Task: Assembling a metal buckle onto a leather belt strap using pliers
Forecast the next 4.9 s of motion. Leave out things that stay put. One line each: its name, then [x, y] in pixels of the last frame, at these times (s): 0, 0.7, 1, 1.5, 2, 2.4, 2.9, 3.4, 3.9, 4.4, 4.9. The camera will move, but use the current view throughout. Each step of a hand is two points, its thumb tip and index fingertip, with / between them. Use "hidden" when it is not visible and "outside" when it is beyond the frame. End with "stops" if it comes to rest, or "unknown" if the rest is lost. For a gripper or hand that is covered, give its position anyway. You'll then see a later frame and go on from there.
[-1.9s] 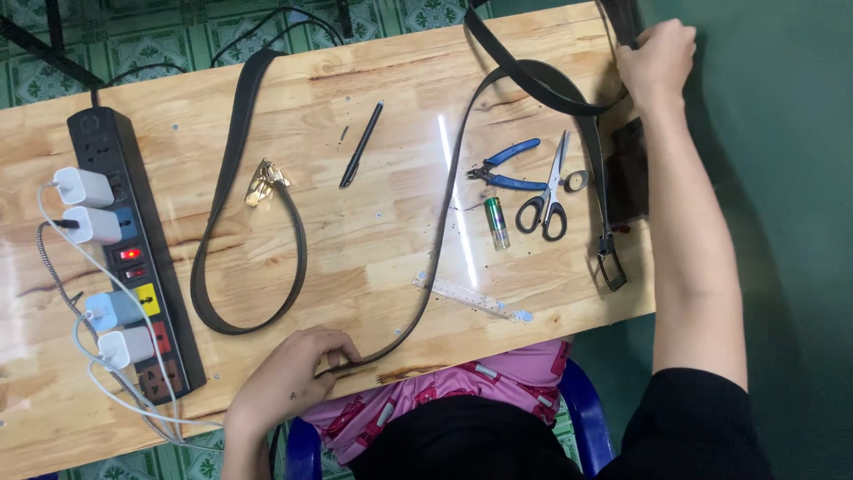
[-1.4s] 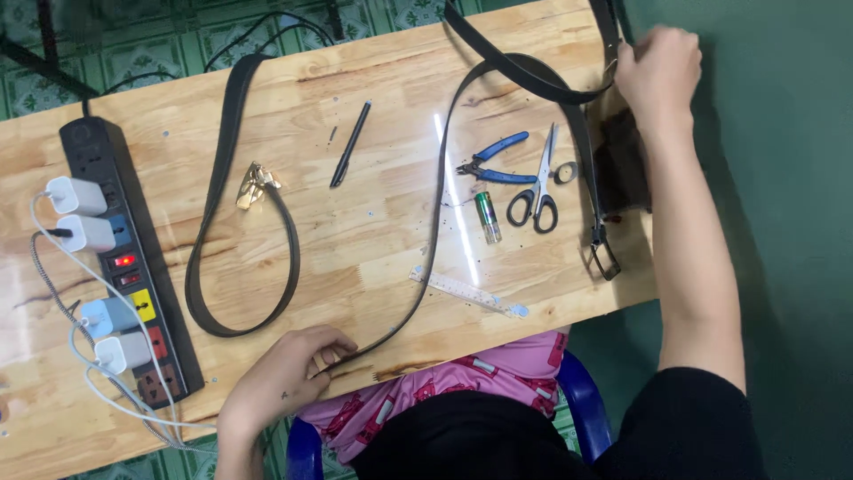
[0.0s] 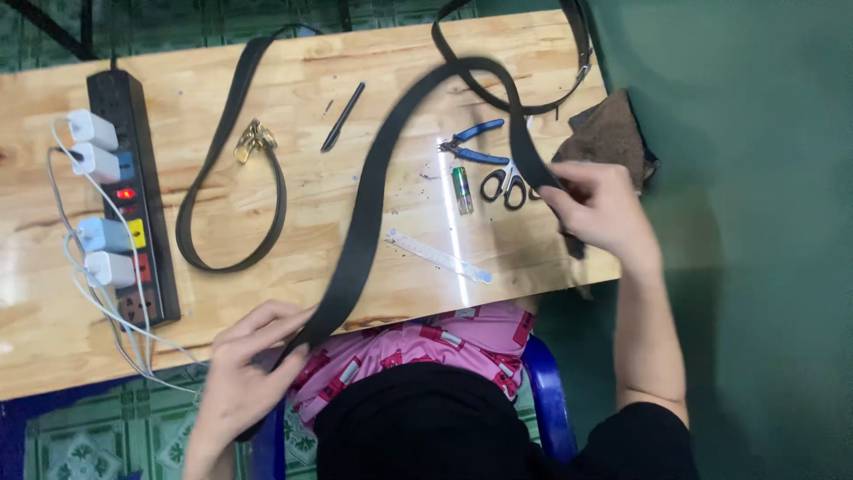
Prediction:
black belt with square pin buckle: [420, 91] [453, 90] [458, 90] [438, 94] [428, 99] [423, 103] [422, 107] [420, 106] [416, 98] [402, 105] [406, 111]
left hand: [303, 342]/[320, 310] [378, 207]/[376, 154] [451, 218]/[449, 175] [409, 195]/[419, 176] [406, 183]/[412, 174] [396, 173]/[410, 168] [394, 176]/[406, 171] [393, 172]/[401, 168] [399, 180]/[394, 165] [395, 181]/[389, 157] [385, 171]/[393, 155]
right hand: [546, 189]/[539, 193] [461, 138]/[453, 123] [460, 137]/[469, 103] [424, 151]/[430, 132] [413, 155]/[416, 148] [419, 156]/[414, 155] [416, 171]/[412, 158] [408, 181]/[404, 158] [404, 186]/[397, 173] [396, 187]/[394, 177] [393, 175]/[392, 173]

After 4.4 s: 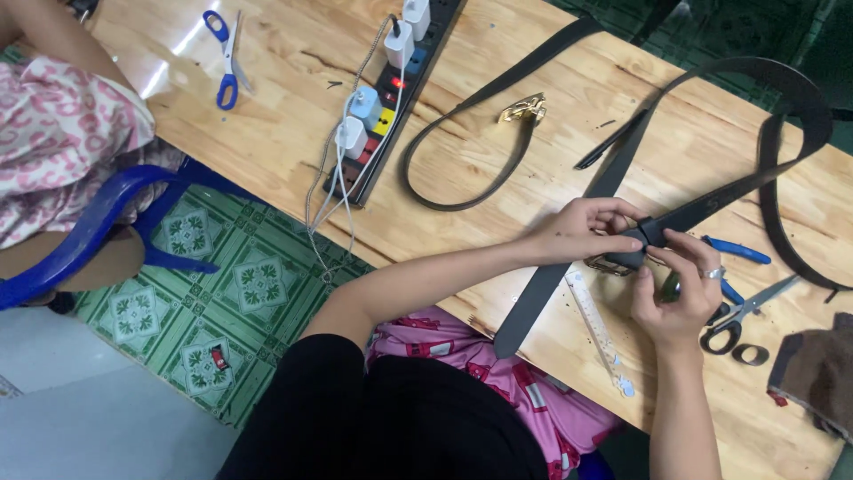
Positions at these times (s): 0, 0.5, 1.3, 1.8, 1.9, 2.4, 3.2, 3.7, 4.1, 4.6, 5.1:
black belt with square pin buckle: [726, 193] [722, 200] [735, 209] [740, 211] [740, 212] [740, 212] [738, 206] [740, 208] [712, 214] [717, 201] [715, 202]
black belt with gold buckle: [411, 149] [411, 149] [411, 149] [411, 149] [411, 149] [411, 149] [411, 149] [411, 149] [411, 149] [411, 149] [434, 123]
left hand: [634, 246]/[645, 220] [635, 231]/[650, 221] [653, 257]/[659, 240] [661, 258]/[671, 251] [663, 258]/[673, 251] [657, 253]/[666, 245] [658, 259]/[664, 248] [653, 258]/[659, 248] [633, 234]/[653, 219] [553, 139]/[558, 99] [588, 144]/[630, 102]
right hand: [649, 261]/[653, 250] [652, 247]/[654, 245] [658, 249]/[669, 249] [660, 252]/[671, 258] [665, 252]/[669, 262] [666, 255]/[662, 266] [649, 257]/[659, 254] [665, 252]/[671, 260] [675, 248]/[685, 261] [626, 253]/[628, 244] [661, 255]/[667, 255]

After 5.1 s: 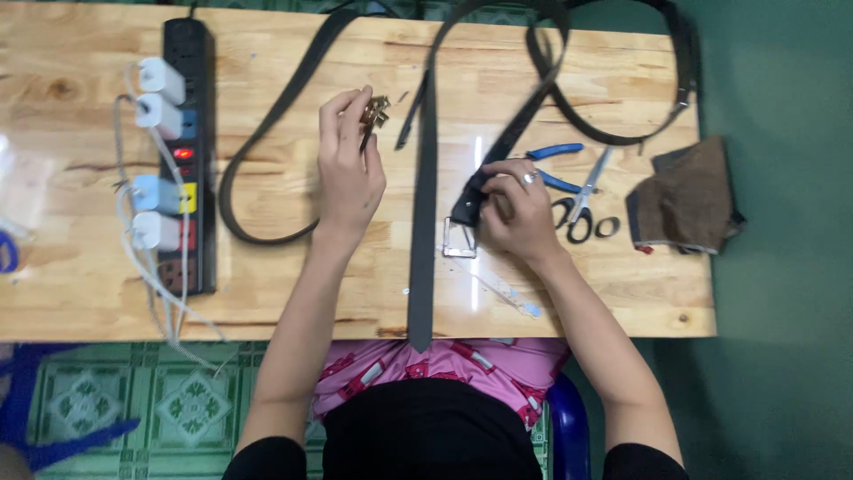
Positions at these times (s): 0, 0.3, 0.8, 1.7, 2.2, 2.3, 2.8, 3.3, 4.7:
black belt with gold buckle: [228, 183] [278, 180] [307, 156] [292, 188] [267, 215] [265, 225] [267, 235] [264, 239] [270, 215]
left hand: [366, 136]/[368, 87] [444, 196]/[427, 127] [474, 209]/[480, 181] [472, 220]/[477, 185] [459, 226]/[461, 212] [455, 230]/[454, 219] [445, 240]/[436, 232] [445, 252]/[430, 242] [465, 234]/[457, 201]
right hand: [486, 195]/[486, 193] [496, 210]/[492, 154] [490, 198]/[504, 163] [498, 193]/[496, 193] [480, 206]/[482, 207] [475, 210]/[478, 210] [468, 210]/[470, 217] [463, 216]/[468, 221] [484, 209]/[484, 209]

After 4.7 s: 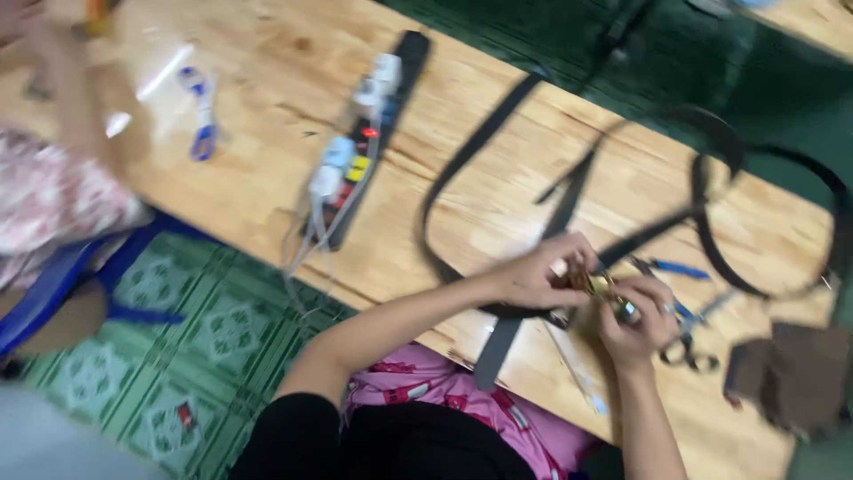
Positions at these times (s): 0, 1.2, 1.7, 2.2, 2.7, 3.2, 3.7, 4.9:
black belt with gold buckle: [426, 211] [439, 193] [442, 197] [449, 199] [449, 202] [444, 202] [443, 201] [429, 208]
blue-handled pliers: [666, 277] [658, 271] [767, 266] [665, 298] [647, 295] [640, 295] [638, 298] [676, 378]
left hand: [589, 302]/[593, 271] [593, 284]/[577, 237] [592, 284]/[590, 235] [606, 297]/[619, 257] [604, 292]/[620, 259] [601, 300]/[626, 274] [597, 318]/[629, 285] [278, 296]/[276, 282]
right hand: [608, 288]/[611, 288] [662, 296]/[675, 285] [790, 289]/[771, 278] [678, 308]/[675, 306] [662, 318]/[660, 305] [660, 330]/[657, 310] [651, 322]/[639, 309] [645, 391]/[649, 381]

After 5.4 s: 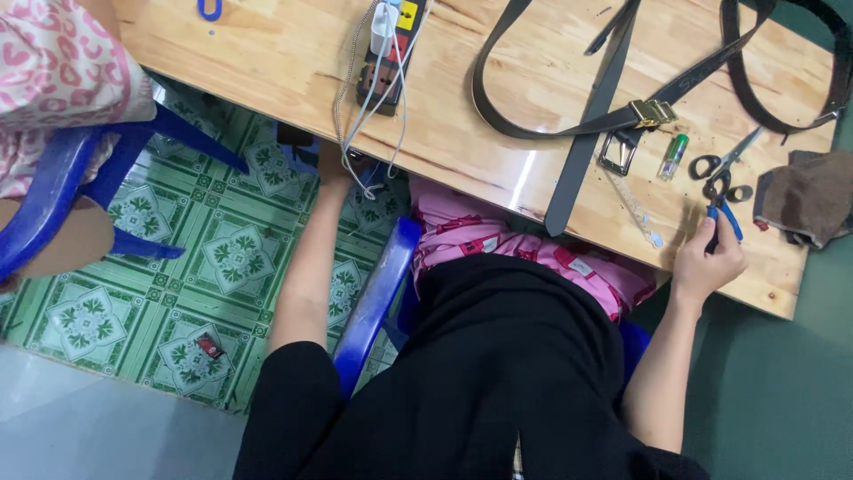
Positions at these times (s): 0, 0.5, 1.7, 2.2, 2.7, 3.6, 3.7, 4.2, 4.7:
black belt with gold buckle: [480, 83] [480, 83] [480, 83] [480, 83] [480, 83] [480, 83] [480, 83] [470, 53] [476, 50]
blue-handled pliers: [720, 216] [724, 217] [770, 215] [784, 208] [777, 200] [782, 187] [791, 156] [780, 58] [789, 77]
right hand: [714, 218]/[716, 210] [717, 220]/[719, 209] [751, 209]/[765, 207] [769, 198]/[784, 203] [767, 194]/[773, 195] [757, 185]/[771, 185] [759, 156]/[782, 154] [765, 70]/[768, 67] [790, 88]/[801, 89]

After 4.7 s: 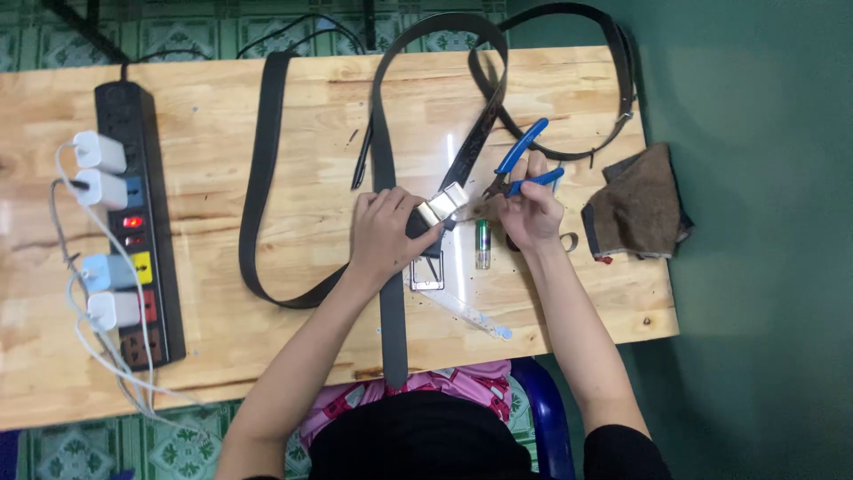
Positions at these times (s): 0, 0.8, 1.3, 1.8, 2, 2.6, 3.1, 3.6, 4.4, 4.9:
blue-handled pliers: [517, 171] [502, 200] [486, 209] [485, 206] [482, 203] [480, 202] [476, 207] [472, 221] [478, 212] [477, 219]
right hand: [523, 181]/[534, 177] [500, 195]/[507, 177] [498, 189]/[484, 197] [497, 179]/[482, 188] [493, 175]/[480, 183] [490, 176]/[477, 183] [483, 184]/[475, 186] [466, 204]/[458, 204] [486, 189]/[479, 191] [479, 199]/[472, 203]

